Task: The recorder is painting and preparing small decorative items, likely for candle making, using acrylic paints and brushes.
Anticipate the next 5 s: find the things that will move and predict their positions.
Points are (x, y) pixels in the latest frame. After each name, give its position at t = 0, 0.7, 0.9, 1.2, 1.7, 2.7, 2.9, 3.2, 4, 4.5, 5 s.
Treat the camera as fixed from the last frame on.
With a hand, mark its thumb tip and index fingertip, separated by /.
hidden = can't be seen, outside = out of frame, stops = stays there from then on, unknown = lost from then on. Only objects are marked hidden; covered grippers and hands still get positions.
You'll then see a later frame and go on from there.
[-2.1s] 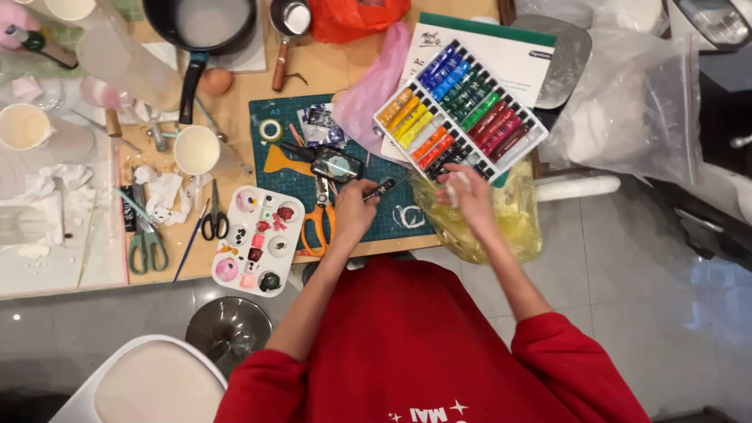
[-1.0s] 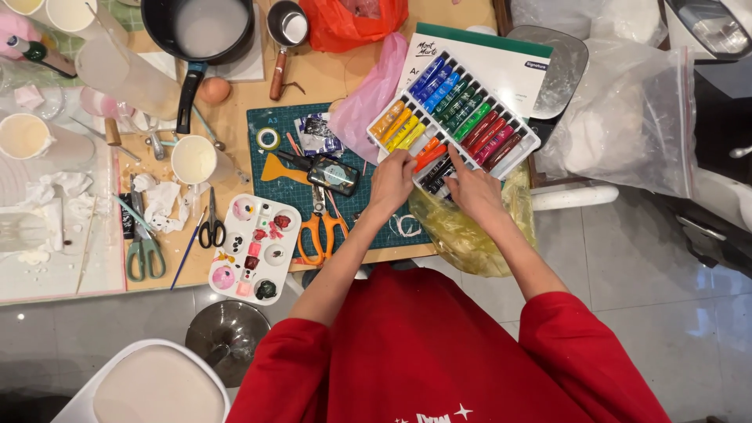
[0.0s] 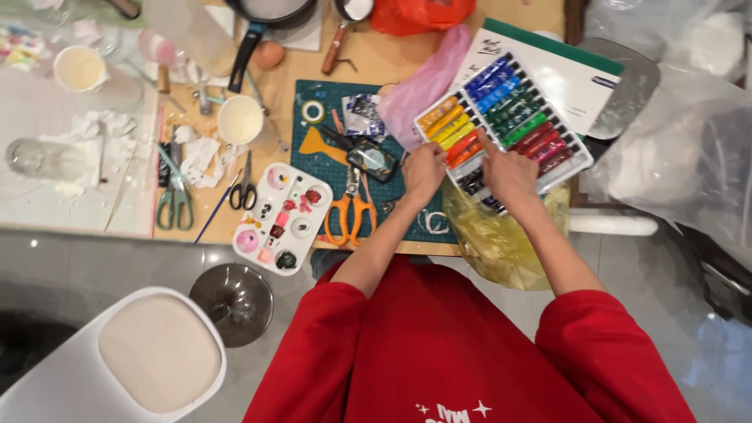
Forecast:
black paint tube: hidden (408, 198) (404, 196) (407, 198) (471, 203) (489, 166) (490, 165) (490, 164) (485, 181) stops
black paint tube: (165, 166) (165, 166) (165, 166) (165, 166) (165, 166) (165, 166) (165, 166) (165, 166) (165, 166) (165, 166) (174, 187)
white tray of paint tubes: (503, 132) (501, 127) (499, 129) (507, 134) (507, 134) (507, 134) (507, 134) (507, 134) (511, 133) (522, 154) (522, 154)
crumpled white tissue: hidden hidden hidden (498, 197) (487, 213) hidden hidden hidden (602, 168) (477, 187) (378, 205)
orange paint tube: (466, 153) (477, 164) stops
left hand: (444, 156)/(441, 155) (388, 192)/(391, 184) (393, 214)/(387, 198) (394, 210)/(391, 202) (452, 213)/(451, 208) (473, 174)/(466, 170) (474, 173)/(468, 169) (471, 173)/(465, 170) (459, 174)/(462, 169) (248, 213)/(247, 208) (181, 207)/(174, 201)
right hand: (485, 160)/(481, 130) (484, 160)/(480, 132) (482, 160)/(482, 132) (505, 179)/(490, 169) (493, 190)/(481, 181) (510, 175)/(503, 150) (509, 180)/(501, 152) (507, 174)/(500, 156) (585, 155)/(605, 145) (477, 171)/(472, 162) (382, 196)/(371, 180)

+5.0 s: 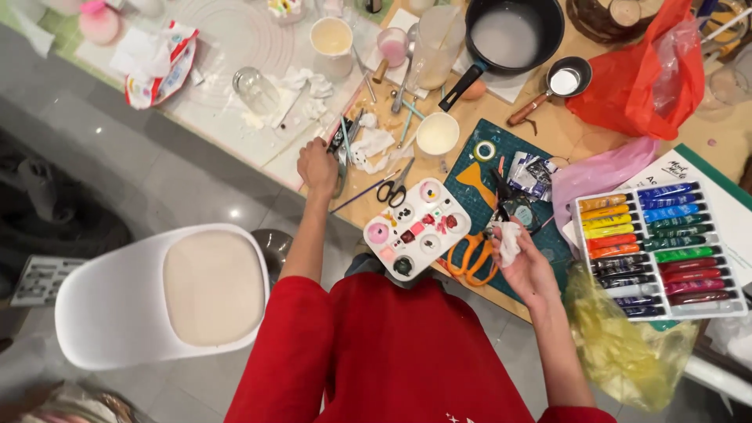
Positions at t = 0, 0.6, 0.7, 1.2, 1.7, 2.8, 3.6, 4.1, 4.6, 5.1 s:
black paint tube: (340, 135) (325, 136) (346, 143) (392, 179) (423, 188) (414, 194) (399, 191) (391, 149) (410, 161) (403, 168)
crumpled white tissue: (508, 241) (412, 213) (401, 199) (419, 188) (456, 192) (456, 180) (421, 186) (401, 189) (427, 194) (421, 203)
left hand: (326, 153)/(324, 145) (319, 145)/(316, 138) (337, 155)/(335, 146) (392, 192)/(387, 179) (408, 202)/(403, 201) (396, 206)/(395, 209) (404, 159)/(406, 167) (385, 124)/(403, 136) (273, 109)/(275, 100) (215, 89)/(196, 78)
right hand: (519, 235)/(511, 217) (419, 224)/(412, 201) (409, 203)/(393, 195) (416, 181)/(410, 180) (460, 183)/(445, 181) (445, 168)/(433, 174) (413, 181)/(401, 190) (394, 189)/(383, 187) (421, 187)/(412, 211) (418, 197)/(408, 212)

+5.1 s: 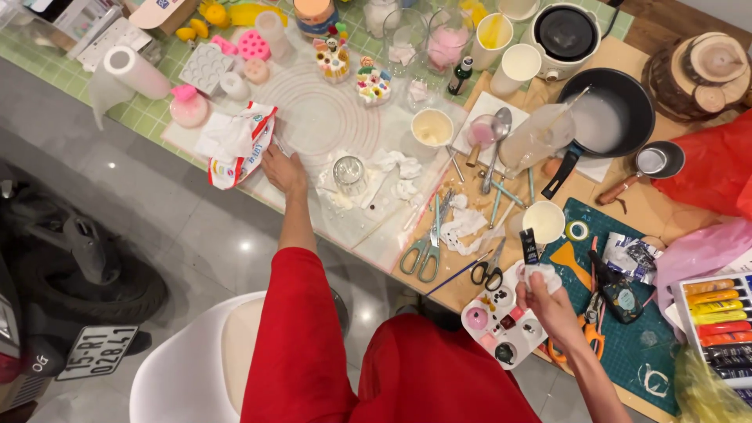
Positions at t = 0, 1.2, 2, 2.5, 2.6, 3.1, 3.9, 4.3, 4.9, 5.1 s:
black paint tube: (529, 248) hidden outside outside outside outside outside outside outside outside
crumpled white tissue: (538, 277) (727, 346) outside outside outside (720, 370) outside outside (672, 336) (713, 305)
left hand: (294, 156)/(277, 147) (628, 324)/(629, 315) outside outside outside (718, 353)/(718, 350) (717, 368)/(712, 362) (712, 366)/(703, 362) (685, 337)/(685, 329) (743, 321)/(719, 301)
right hand: (536, 272)/(522, 285) (736, 340)/(694, 337) outside outside outside (727, 370)/(706, 380) outside (738, 365)/outside (725, 395)/outside outside

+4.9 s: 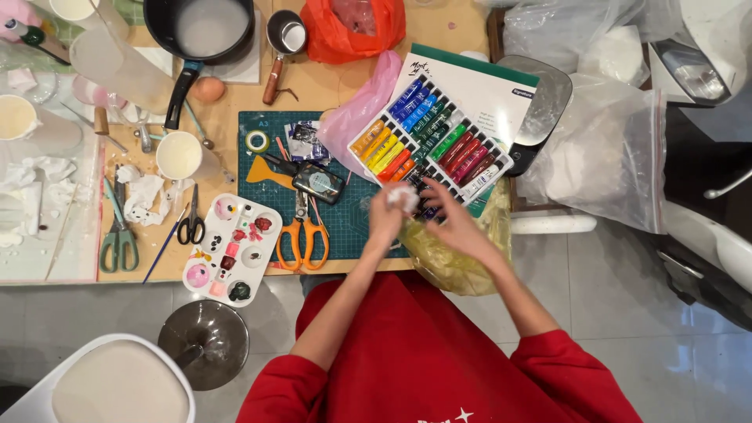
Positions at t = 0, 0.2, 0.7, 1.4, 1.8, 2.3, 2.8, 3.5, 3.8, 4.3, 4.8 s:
white tray of paint tubes: (430, 147) (430, 147) (424, 146) (428, 150) (422, 150) (494, 120) (402, 186) (279, 252) (345, 262) (318, 250) (293, 230)
green and white acrylic paint box: (465, 103) (465, 103) (465, 103) (465, 103) (465, 103) (465, 103) (465, 103) (459, 120) (441, 90) (382, 130) (391, 149)
crumpled white tissue: (402, 197) (401, 155) hidden hidden hidden (325, 201) (344, 210) (377, 225) stops
left hand: (406, 194)/(408, 185) (423, 156)/(404, 148) (428, 142)/(420, 132) (435, 143)/(420, 135) (436, 146)/(413, 136) (327, 199)/(328, 195) (344, 204)/(362, 179) (246, 291)/(252, 261) (297, 302)/(311, 273) (278, 296)/(282, 257) (269, 274)/(262, 237)
right hand: (425, 229)/(430, 177) (475, 136)/(474, 116) (447, 108)/(457, 107) (440, 123)/(458, 112) (437, 124)/(432, 117) (533, 107)/(531, 98) (451, 156)/(442, 155) (450, 194)/(442, 176) (471, 151)/(469, 133) (402, 180)/(398, 165) (375, 207)/(372, 195)

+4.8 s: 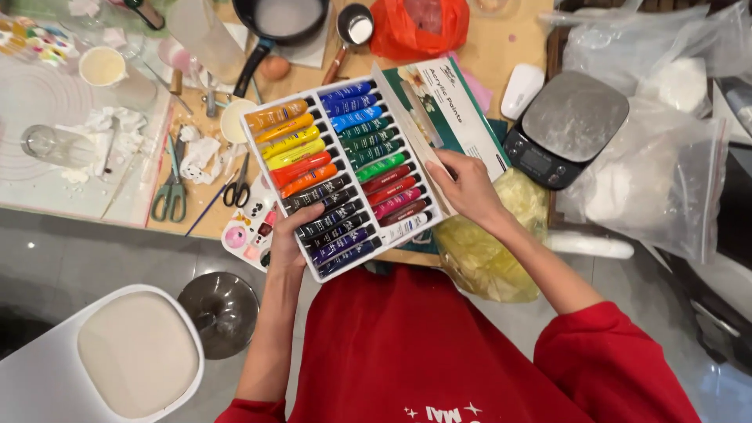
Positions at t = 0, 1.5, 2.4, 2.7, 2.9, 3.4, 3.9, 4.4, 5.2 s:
white tray of paint tubes: (345, 177) (385, 192) (399, 165) (392, 172) (389, 170) (456, 127) hidden hidden hidden
green and white acrylic paint box: (447, 123) (496, 128) (493, 133) (459, 150) (443, 155) (479, 124) (658, 58) outside (636, 38)
left hand: (320, 209)/(318, 177) (352, 205)/(361, 195) (385, 179)/(384, 164) (383, 161)/(393, 155) (375, 157)/(365, 149) (457, 132)/(446, 134) (474, 113)/(472, 106) (421, 131)/(419, 129) (406, 136)/(408, 137)
right hand: (429, 165)/(427, 155) (497, 219)/(487, 201) (468, 218)/(460, 181) (439, 238)/(428, 201) (431, 237)/(427, 198) (471, 196)/(519, 125) (705, 80)/(717, 31) outside (640, 61)/(642, 28)

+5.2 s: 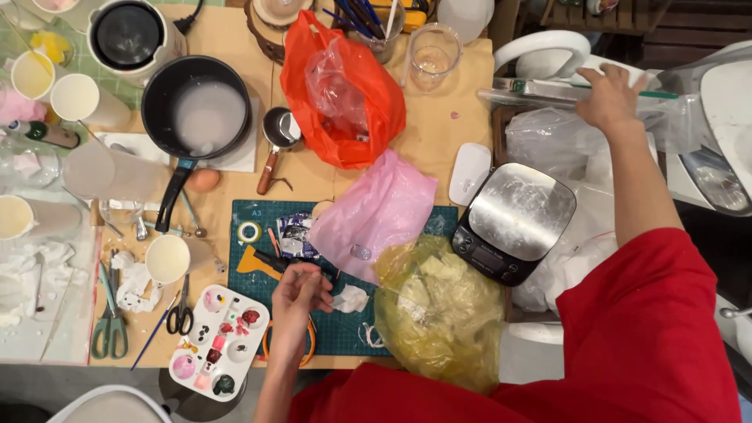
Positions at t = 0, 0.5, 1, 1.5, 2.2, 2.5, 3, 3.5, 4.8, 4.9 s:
green and white acrylic paint box: (570, 90) (511, 94) stops
pink plastic bag: (374, 214) (374, 214) (338, 218) (367, 188) (363, 199) (386, 202) (394, 201) stops
black bottle with nozzle: (315, 270) (315, 270) (315, 270) (315, 270) (295, 276) (297, 280) (267, 262) (395, 132) (361, 98) (361, 98)
left hand: (313, 274)/(318, 272) (293, 301)/(298, 297) (203, 348)/(207, 344) (277, 313)/(256, 299) (277, 280)/(228, 264) (284, 273)/(230, 263) (272, 283)/(222, 264) (294, 278)/(256, 247) (156, 348)/(149, 342) (150, 359)/(144, 353)
right hand: (580, 107)/(579, 70) (367, 232)/(360, 209) (347, 224)/(355, 215) (363, 201)/(368, 204) (343, 259)/(352, 242) (382, 254)/(395, 241) (281, 306)/(270, 254) (381, 152)/(395, 129) (417, 111)/(423, 116) (401, 156)/(403, 165)

